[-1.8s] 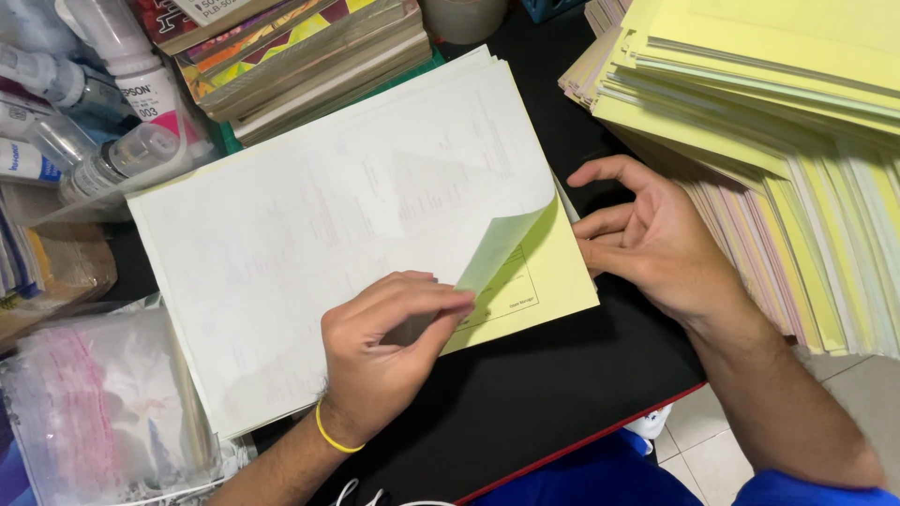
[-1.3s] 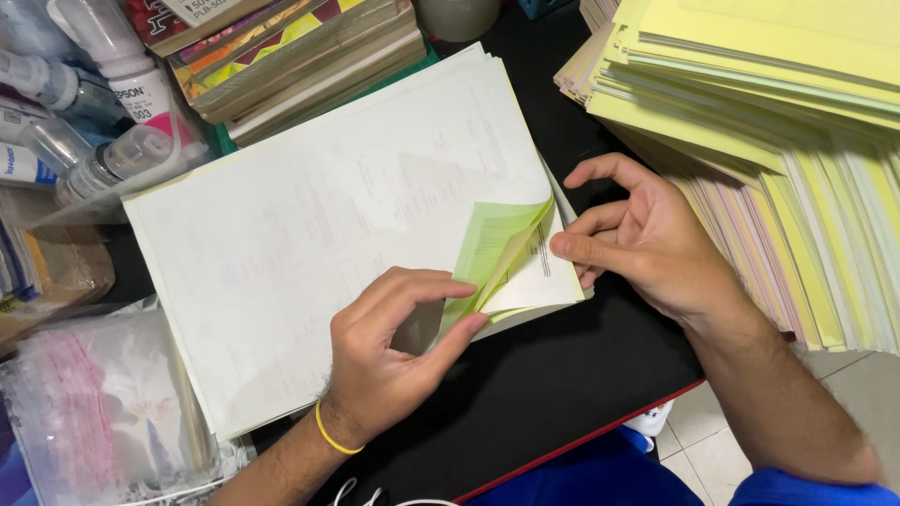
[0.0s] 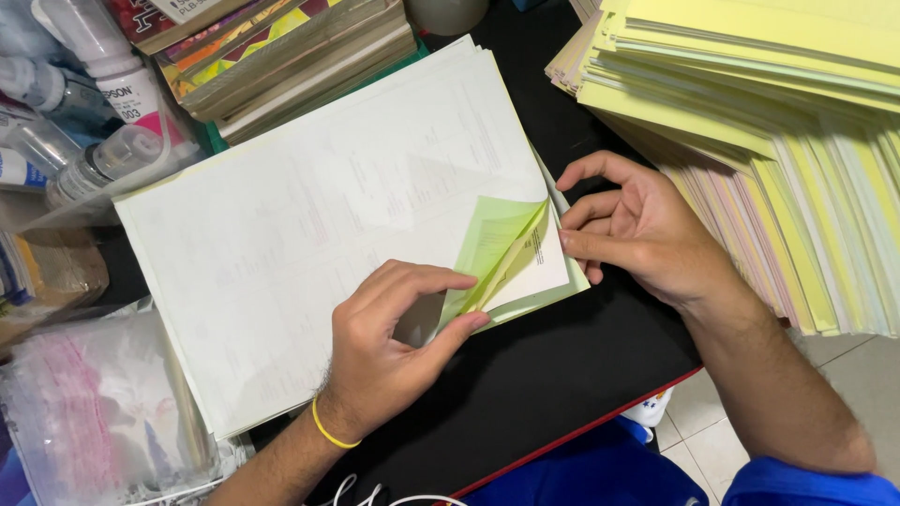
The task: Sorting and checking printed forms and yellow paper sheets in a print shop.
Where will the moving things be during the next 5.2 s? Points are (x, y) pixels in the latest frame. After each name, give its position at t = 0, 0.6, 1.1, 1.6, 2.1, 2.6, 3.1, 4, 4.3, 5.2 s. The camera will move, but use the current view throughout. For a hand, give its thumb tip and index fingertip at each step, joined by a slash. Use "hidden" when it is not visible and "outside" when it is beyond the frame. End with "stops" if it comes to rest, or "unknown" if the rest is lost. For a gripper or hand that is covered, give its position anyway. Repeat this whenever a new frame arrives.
left hand: (487, 315)/(467, 285) (502, 332)/(496, 310) (453, 302)/(468, 304) (468, 309)/(465, 305) (478, 319)/(466, 297) (333, 247)/(323, 231) (418, 281)/(425, 251) (456, 292)/(452, 288) (463, 301)/(449, 292) (490, 324)/(456, 250)

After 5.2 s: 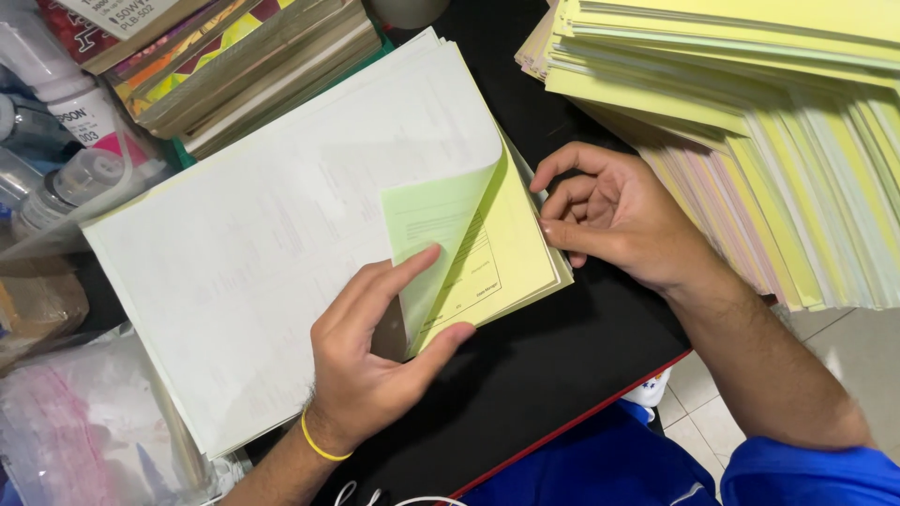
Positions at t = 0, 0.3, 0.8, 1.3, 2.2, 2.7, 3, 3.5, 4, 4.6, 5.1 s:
left hand: (470, 324)/(429, 251) (470, 317)/(428, 245) (413, 293)/(411, 248) (446, 306)/(458, 250) (462, 307)/(435, 243) (467, 314)/(420, 239) (409, 293)/(427, 251) (462, 303)/(445, 267) (473, 307)/(439, 263) (416, 278)/(412, 279) (418, 282)/(401, 283)
right hand: (535, 231)/(533, 194) (531, 231)/(534, 195) (534, 236)/(536, 197) (542, 249)/(539, 209) (617, 249)/(593, 199) (542, 249)/(507, 202) (532, 250)/(500, 181) (528, 240)/(506, 215) (527, 249)/(527, 270) (526, 245)/(528, 261) (513, 246)/(549, 267)

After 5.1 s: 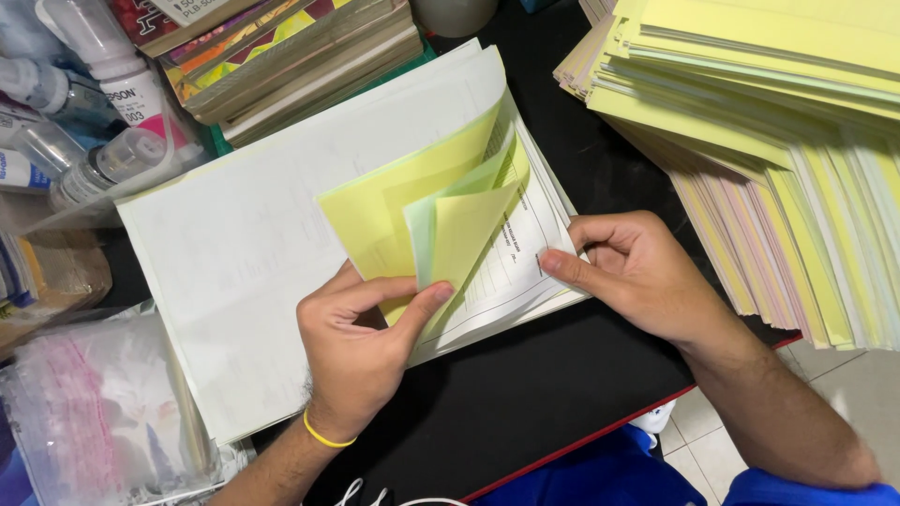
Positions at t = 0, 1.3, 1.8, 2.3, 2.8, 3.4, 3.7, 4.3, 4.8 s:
left hand: (445, 288)/(429, 287) (452, 288)/(437, 288) (461, 298)/(430, 305) (466, 302)/(434, 297) (474, 304)/(447, 283) (452, 285)/(458, 259) (500, 324)/(475, 268) (471, 297)/(463, 265) (499, 312)/(465, 260)
right hand: (542, 260)/(577, 284) (550, 254)/(568, 284) (549, 256)/(566, 280) (546, 258)/(573, 282) (547, 256)/(570, 281) (546, 257)/(569, 281) (541, 254)/(587, 279) (556, 257)/(553, 273) (545, 267)/(552, 196)

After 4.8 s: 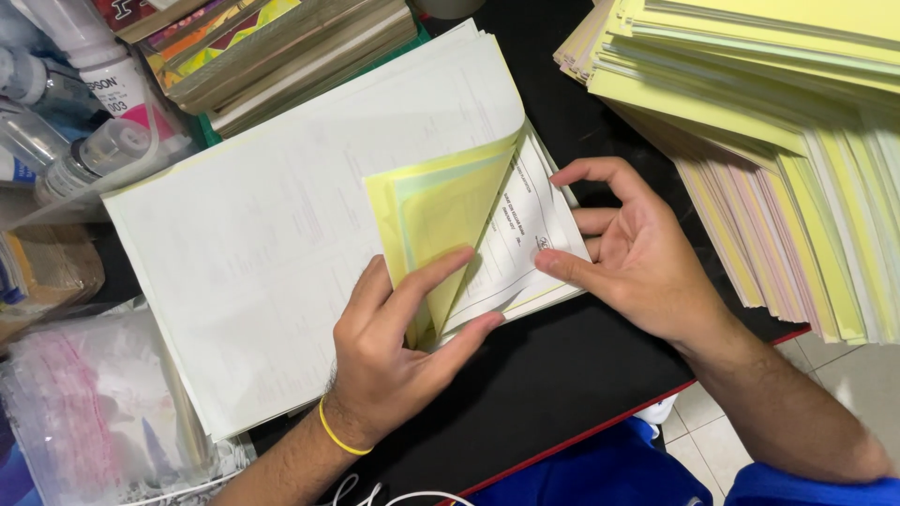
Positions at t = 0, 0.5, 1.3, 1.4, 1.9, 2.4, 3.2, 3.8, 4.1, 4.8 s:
left hand: (493, 307)/(457, 253) (498, 312)/(465, 258) (453, 299)/(494, 268) (476, 308)/(482, 266) (490, 308)/(468, 254) (433, 272)/(422, 281) (411, 285)/(423, 244) (489, 306)/(452, 247) (493, 308)/(453, 247) (457, 281)/(442, 282)
right hand: (542, 260)/(548, 185) (543, 240)/(583, 272) (558, 247)/(537, 244) (562, 260)/(542, 221) (548, 262)/(556, 186) (557, 252)/(546, 200) (560, 259)/(548, 185) (558, 240)/(547, 239) (548, 239)/(578, 266) (560, 243)/(561, 258)

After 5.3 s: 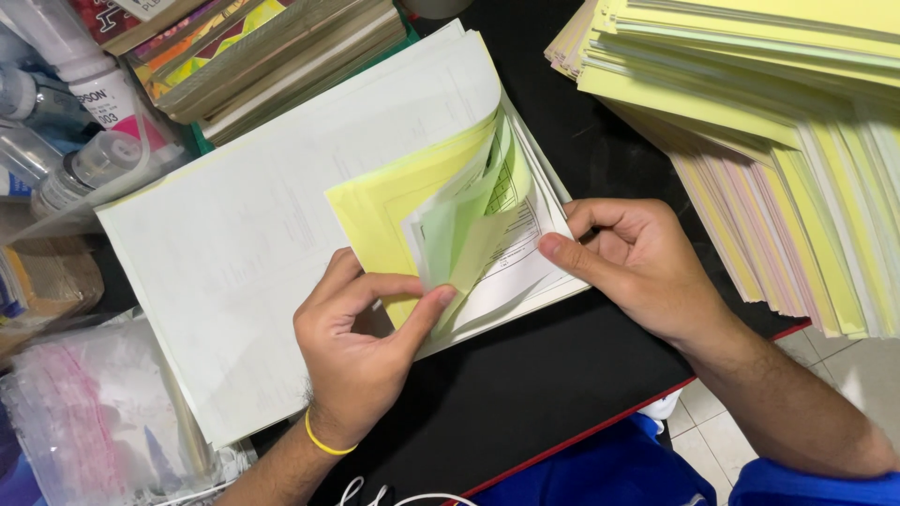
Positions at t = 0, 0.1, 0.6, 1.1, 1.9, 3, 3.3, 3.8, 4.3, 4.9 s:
bundle of white, green and yellow form sheets: (333, 233) (333, 233) (334, 231) (333, 233) (330, 248) (480, 383) (466, 387) (509, 415) (520, 399) (534, 359)
left hand: (446, 286)/(425, 285) (429, 282)/(403, 272) (444, 285)/(439, 279) (433, 278)/(421, 269) (418, 279)/(383, 245) (266, 465)/(155, 446) outside (323, 499)/(203, 496) (320, 483)/(250, 454) (329, 464)/(287, 440)
right hand: (544, 243)/(575, 267) (542, 243)/(584, 266) (548, 241)/(582, 266) (553, 243)/(569, 262) (569, 223)/(559, 235) (678, 324)/(723, 360) (736, 381)/(751, 362) (749, 405)/(798, 373) (767, 381)/(801, 365) (771, 380)/(825, 357)

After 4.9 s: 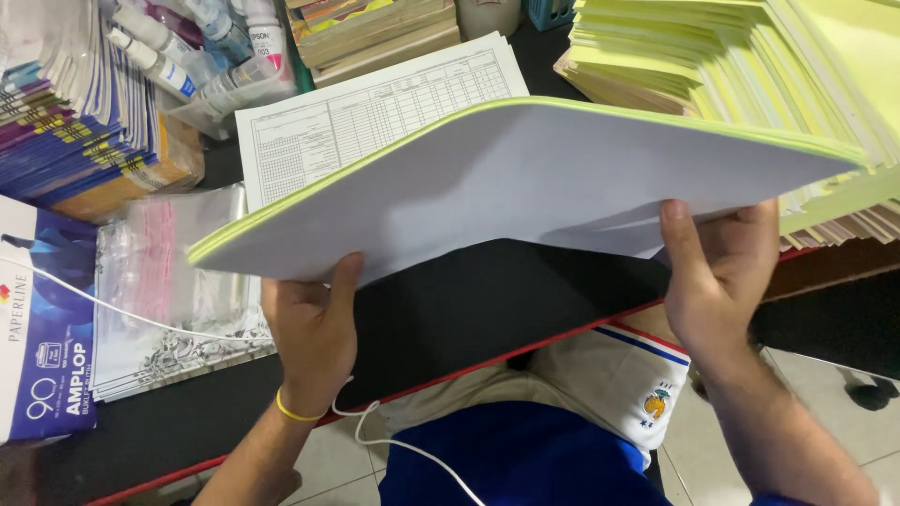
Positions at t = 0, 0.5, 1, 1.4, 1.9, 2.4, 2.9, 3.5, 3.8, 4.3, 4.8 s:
bundle of white, green and yellow form sheets: (513, 171) (587, 333) (530, 233) (530, 209) (546, 328) (548, 355) (538, 346) (481, 311) (491, 301) (393, 171) (363, 123)
left hand: (351, 256)/(323, 241) (416, 392)/(418, 401) (370, 297)/(348, 270) (366, 285)/(354, 292) (339, 377)/(362, 359) (389, 385)/(405, 389) (388, 339)/(411, 348) (346, 299)/(343, 268) (314, 269)/(317, 246) (259, 201)/(228, 162) (245, 160)/(230, 128)
right hand: (680, 209)/(714, 188) (804, 289)/(751, 233) (686, 230)/(703, 208) (697, 225)/(719, 200) (735, 256)/(723, 245) (751, 292)/(679, 306) (686, 315)/(658, 305) (726, 313)/(684, 231) (671, 269)/(692, 268) (555, 86)/(600, 132) (505, 21)/(519, 59)

